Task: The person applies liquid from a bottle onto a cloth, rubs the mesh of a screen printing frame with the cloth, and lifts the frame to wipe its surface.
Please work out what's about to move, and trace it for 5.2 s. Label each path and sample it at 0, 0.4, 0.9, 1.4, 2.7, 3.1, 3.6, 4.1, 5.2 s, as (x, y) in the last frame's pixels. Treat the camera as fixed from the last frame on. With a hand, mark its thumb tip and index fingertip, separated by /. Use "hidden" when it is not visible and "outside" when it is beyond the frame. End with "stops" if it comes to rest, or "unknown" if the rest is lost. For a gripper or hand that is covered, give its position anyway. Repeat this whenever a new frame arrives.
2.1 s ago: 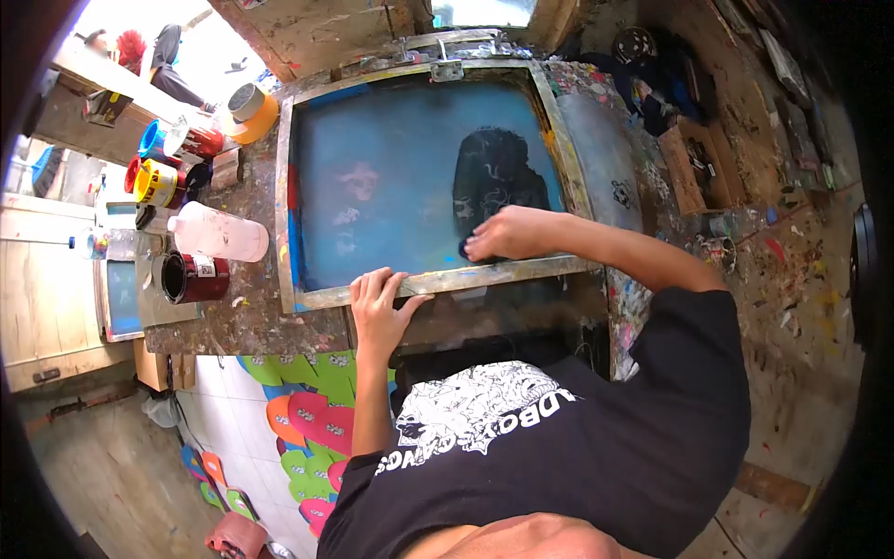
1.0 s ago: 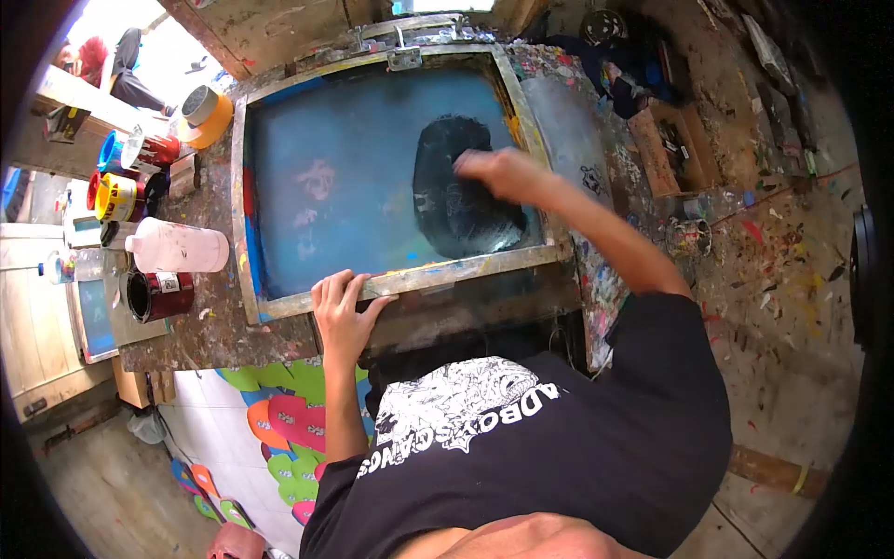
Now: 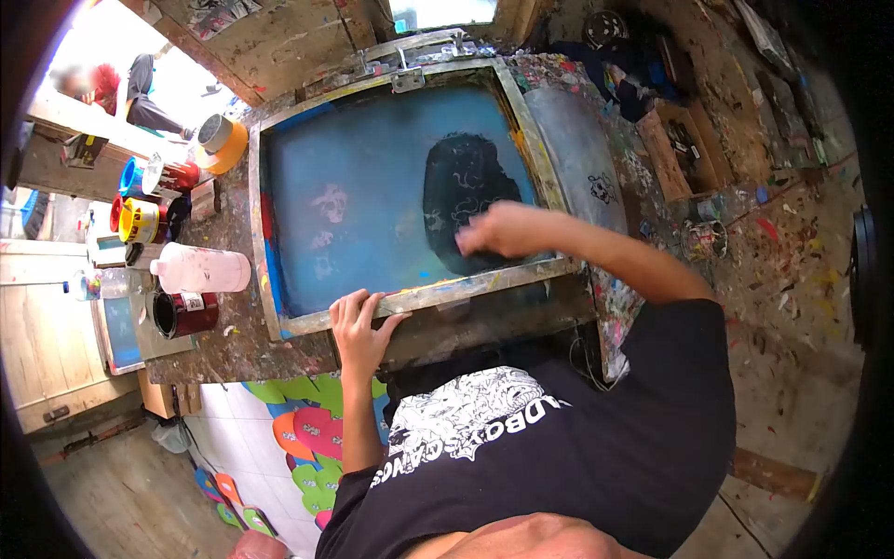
screen printing frame with blue mesh: (400, 189) (400, 190) (398, 192) (400, 192) (410, 187) (410, 181) (414, 184) (416, 181) (407, 177)
small dark blue cloth: (468, 245) (420, 235) (506, 229) (464, 190) hidden hidden hidden hidden hidden
left hand: (398, 315)/(378, 298) (399, 316)/(380, 297) (402, 315)/(380, 296) (399, 315)/(379, 296) (394, 311)/(364, 287) (401, 313)/(364, 290) (401, 313)/(368, 291) (403, 314)/(367, 293) (401, 313)/(359, 294)
right hand: (482, 215)/(465, 221) (446, 238)/(425, 238) (525, 231)/(501, 234) (474, 198)/(454, 196) (503, 287)/(493, 273) unknown

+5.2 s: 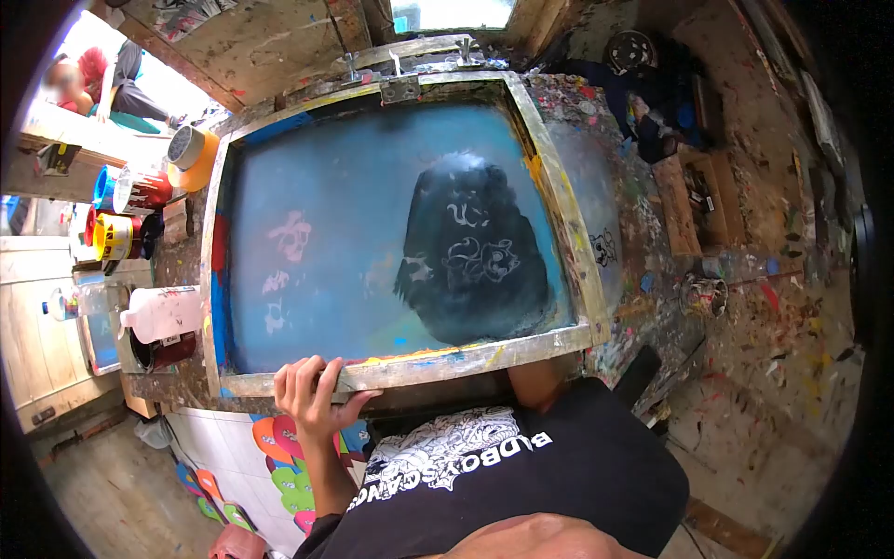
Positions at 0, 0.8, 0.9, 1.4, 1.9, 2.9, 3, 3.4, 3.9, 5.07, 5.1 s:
screen printing frame with blue mesh: (390, 231) (398, 238) (401, 236) (406, 237) (402, 233) (400, 232) (402, 234) (405, 231) (408, 234) (397, 229) (395, 229)
small dark blue cloth: hidden hidden hidden (580, 238) (605, 238) (482, 290) stops
clear plastic sheet with black print: (590, 198) (590, 198) (590, 198) (618, 201) (638, 204) (599, 200) (583, 205) (581, 210) (606, 214) stops
left hand: (380, 387)/(335, 364) (379, 379)/(342, 359) (377, 379)/(338, 359) (377, 382)/(336, 359) (381, 373)/(350, 355) stops

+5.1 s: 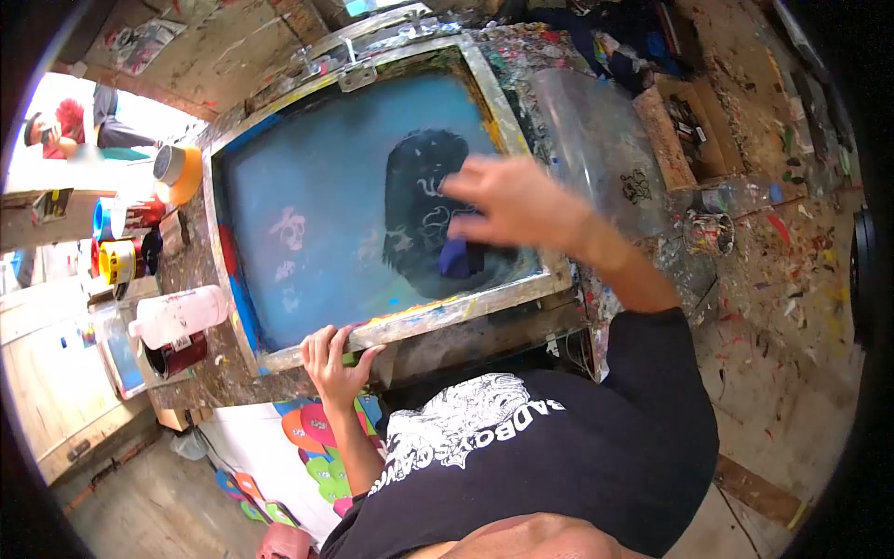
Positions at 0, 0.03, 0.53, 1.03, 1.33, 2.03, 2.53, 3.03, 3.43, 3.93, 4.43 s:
screen printing frame with blue mesh: (370, 204) (368, 205) (356, 217) (343, 232) (335, 233) (315, 235) (303, 232) (327, 221) (360, 207) (356, 209) (355, 221)
small dark blue cloth: (460, 257) (460, 257) (444, 272) (429, 228) (430, 240) (375, 259) (53, 206) hidden hidden hidden hidden
dark navy cloth scrap: hidden hidden hidden hidden hidden hidden hidden hidden hidden (606, 42) (504, 87)
right hand: (478, 195)/(486, 161) (455, 237)/(459, 197) (456, 271)/(440, 267) (442, 213)/(421, 215) (453, 265)/(434, 272) (397, 266)/(380, 270) (72, 199)/(57, 211) (263, 93)/(260, 71) (588, 51)/(612, 42) (611, 44)/(617, 37) (500, 59)/(496, 52)

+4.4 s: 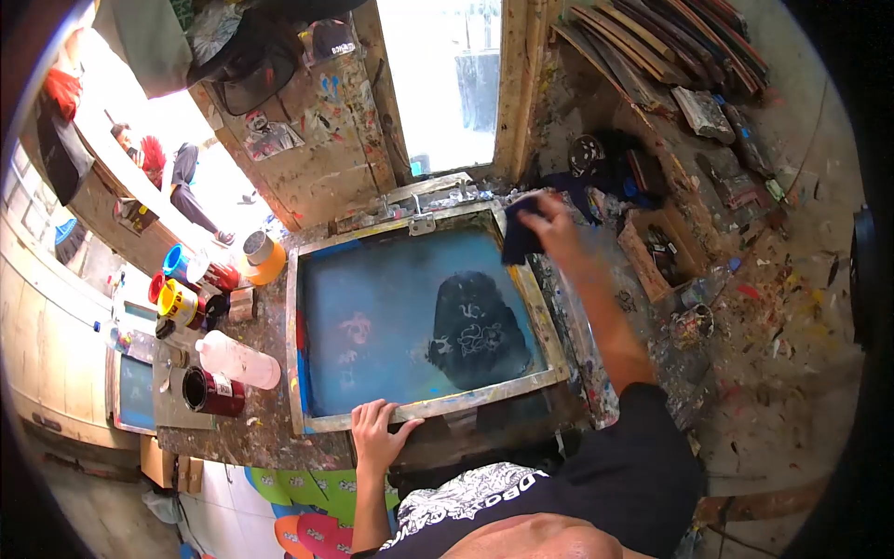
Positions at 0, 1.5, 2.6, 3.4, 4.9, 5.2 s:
dark navy cloth scrap: (521, 231) (425, 326) (473, 332) (460, 342) (473, 302) (429, 344)
right hand: (519, 212)/(516, 208) (447, 320)/(428, 324) (472, 321)/(457, 325) (469, 347)/(459, 347) (477, 311)/(473, 307) (448, 354)/(427, 358)

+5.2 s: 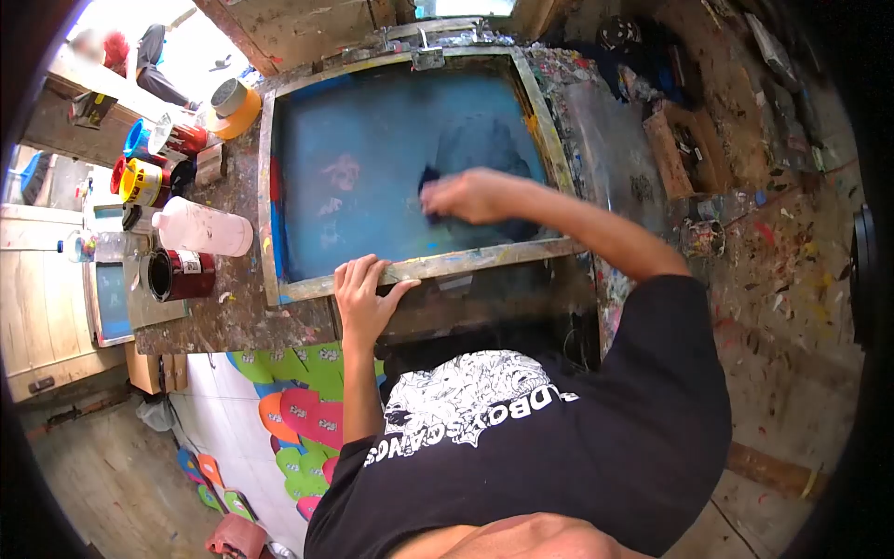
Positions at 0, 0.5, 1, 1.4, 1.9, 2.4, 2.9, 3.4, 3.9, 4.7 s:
dark navy cloth scrap: (430, 191) (517, 210) (475, 189) (458, 193) (482, 207) (466, 212) (479, 211) (476, 216) (487, 220) (487, 192)
translucent white plastic bottle: (204, 229) (204, 229) (204, 229) (204, 229) (199, 221) (333, 208) (388, 230) (384, 223) (385, 217) (391, 203)
left hand: (409, 285)/(386, 266) (412, 282)/(386, 265) (414, 283)/(389, 265) (370, 259)/(336, 243) (225, 200)/(187, 230) (332, 245)/(293, 196) (367, 262)/(364, 202) (359, 247)/(370, 188) (354, 237)/(375, 183) (391, 239)/(356, 184)
right hand: (452, 206)/(427, 208) (534, 220)/(517, 225) (476, 181)/(460, 177) (466, 204)/(451, 182) (480, 203)/(474, 205) (468, 208)/(453, 199) (482, 216)/(472, 194) (488, 215)/(473, 198) (491, 216)/(475, 198) (504, 186)/(482, 166)

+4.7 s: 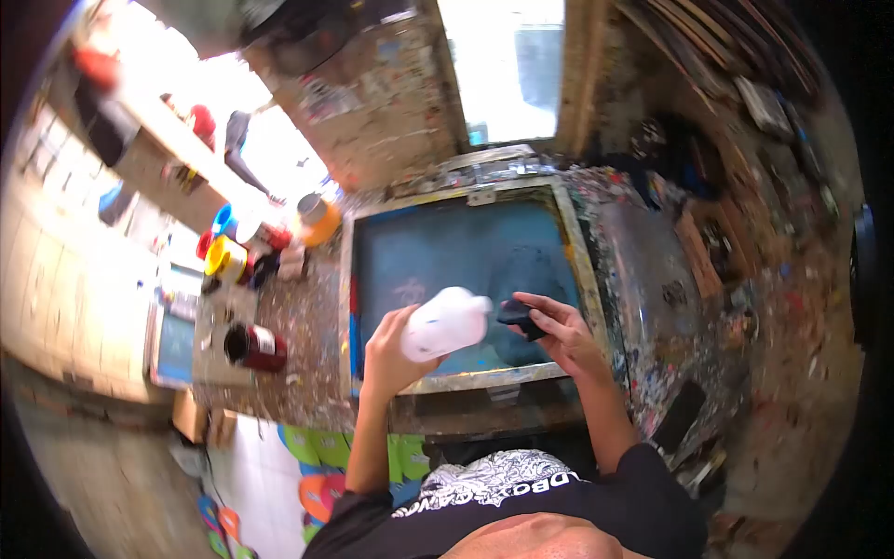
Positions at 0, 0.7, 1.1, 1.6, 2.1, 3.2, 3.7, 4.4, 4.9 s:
dark navy cloth scrap: (520, 317) (570, 326) (568, 334) (552, 302) (514, 247) (484, 347) (520, 302) (558, 329) (513, 293)
translucent white plastic bottle: (444, 324) (286, 315) stops
left hand: (443, 352)/(418, 307) (311, 304)/(267, 314) (382, 351)/(341, 345) (470, 391)/(437, 369) (465, 387)/(425, 366) stops
right hand: (533, 312)/(517, 296) (573, 315)/(566, 299) (567, 332)/(564, 315) (559, 301)/(553, 291) (514, 252)/(511, 245) (506, 323)/(482, 333) (541, 303)/(522, 311) (573, 330)/(559, 333) (528, 302)/(513, 299)

